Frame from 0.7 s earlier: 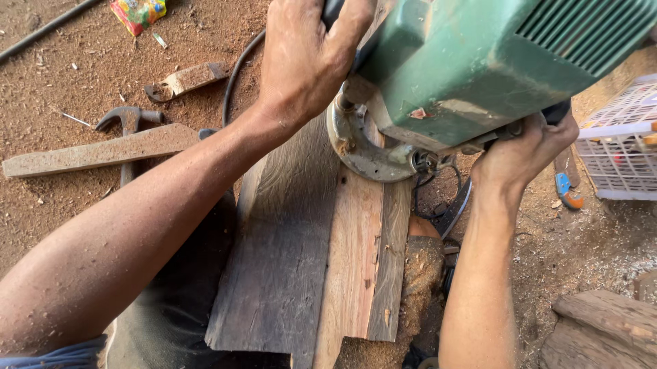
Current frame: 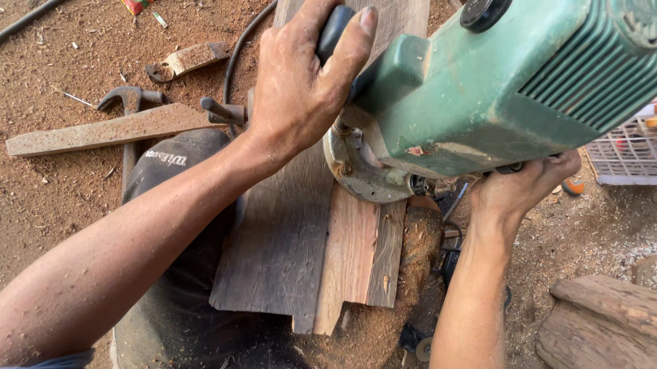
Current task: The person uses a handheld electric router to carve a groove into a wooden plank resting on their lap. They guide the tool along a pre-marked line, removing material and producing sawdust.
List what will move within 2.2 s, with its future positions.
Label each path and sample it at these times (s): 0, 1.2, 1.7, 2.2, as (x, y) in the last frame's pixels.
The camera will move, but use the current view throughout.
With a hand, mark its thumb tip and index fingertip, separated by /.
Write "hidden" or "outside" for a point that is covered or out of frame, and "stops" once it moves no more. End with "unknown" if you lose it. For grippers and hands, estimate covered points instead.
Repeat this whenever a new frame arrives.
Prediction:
green electric router: (472, 103) (462, 94) (450, 98) (431, 88)
left hand: (365, 18)/(353, 21) (355, 14)/(348, 30) (345, 14)/(341, 35) (323, 6)/(317, 40)
right hand: (539, 136)/(557, 131) (525, 131)/(529, 137) (513, 130)/(514, 137) (503, 122)/(500, 133)

